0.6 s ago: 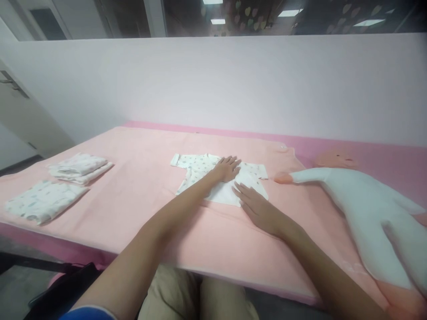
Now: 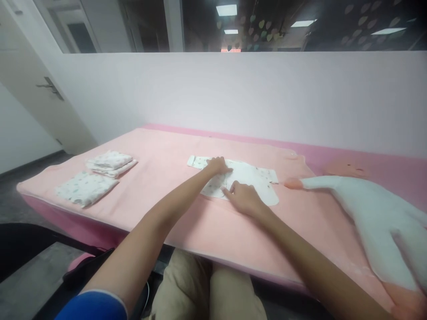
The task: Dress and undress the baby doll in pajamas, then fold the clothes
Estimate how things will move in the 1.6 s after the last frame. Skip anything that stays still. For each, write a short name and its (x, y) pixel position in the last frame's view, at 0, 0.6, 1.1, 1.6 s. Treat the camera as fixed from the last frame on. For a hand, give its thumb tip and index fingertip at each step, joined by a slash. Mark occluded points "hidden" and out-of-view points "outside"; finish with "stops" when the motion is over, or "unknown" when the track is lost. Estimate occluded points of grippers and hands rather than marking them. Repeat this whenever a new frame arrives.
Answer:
left hand: (232, 170)/(224, 164) (207, 155)/(203, 157) (214, 166)/(215, 158) (222, 172)/(219, 163)
right hand: (225, 189)/(232, 195) (188, 178)/(186, 179) (186, 202)/(182, 187) outside/(176, 296)

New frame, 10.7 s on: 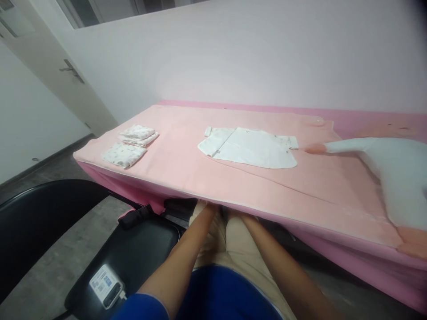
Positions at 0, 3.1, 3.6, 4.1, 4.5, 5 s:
white patterned baby pajama top: (248, 147) (248, 147) (248, 147) (248, 147) (248, 147) (239, 149)
baby doll with white cloth body: (402, 173) (349, 141) (270, 132) (269, 137) (265, 137) (262, 138)

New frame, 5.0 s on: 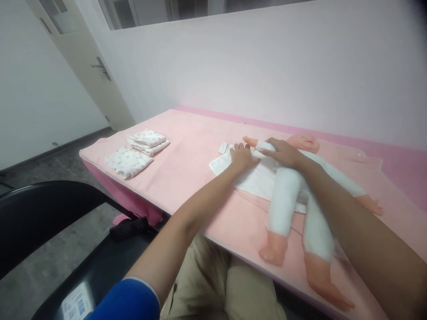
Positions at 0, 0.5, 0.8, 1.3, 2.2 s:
left hand: (259, 158)/(249, 150) (249, 153)/(247, 152) (249, 151)/(246, 151) (245, 143)/(243, 146) (246, 144)/(244, 146)
right hand: (259, 151)/(262, 148) (263, 146)/(267, 146) (260, 150)/(265, 150) (264, 154)/(266, 153) (252, 157)/(261, 152)

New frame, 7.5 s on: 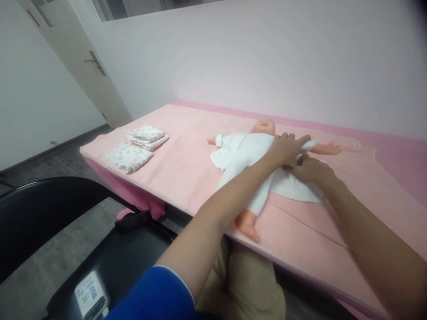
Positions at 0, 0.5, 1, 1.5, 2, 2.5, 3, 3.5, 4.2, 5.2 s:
white patterned baby pajama top: (284, 183) (285, 183) (288, 183) (292, 183) (292, 183) (288, 181) (289, 178) (285, 177) (285, 166) (286, 165)
left hand: (302, 149)/(305, 141) (292, 149)/(297, 143) (295, 156)/(291, 150) (299, 159)/(292, 155) (296, 162)/(295, 161) (299, 158)/(295, 156) (282, 149)/(286, 139) (274, 136)/(291, 135) (219, 144)/(215, 140) (219, 152)/(213, 149)
right hand: (284, 163)/(299, 162) (293, 165)/(301, 167) unknown

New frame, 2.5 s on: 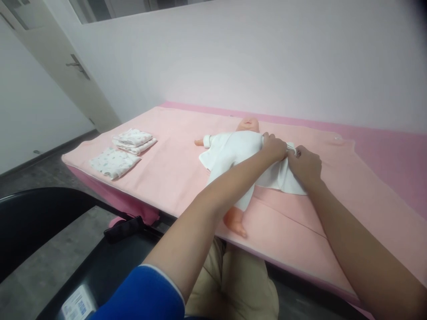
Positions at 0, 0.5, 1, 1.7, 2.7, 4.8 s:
white patterned baby pajama top: (275, 178) (275, 176) (271, 174) (270, 164) stops
left hand: (283, 155)/(281, 153) (267, 148)/(271, 137) (259, 135)/(274, 133) (207, 146)/(204, 142) (206, 153)/(201, 151) (223, 124)/(222, 125)
right hand: (291, 153)/(293, 159) (281, 149)/(284, 158) (264, 145)/(268, 152) (280, 163)/(285, 160) unknown

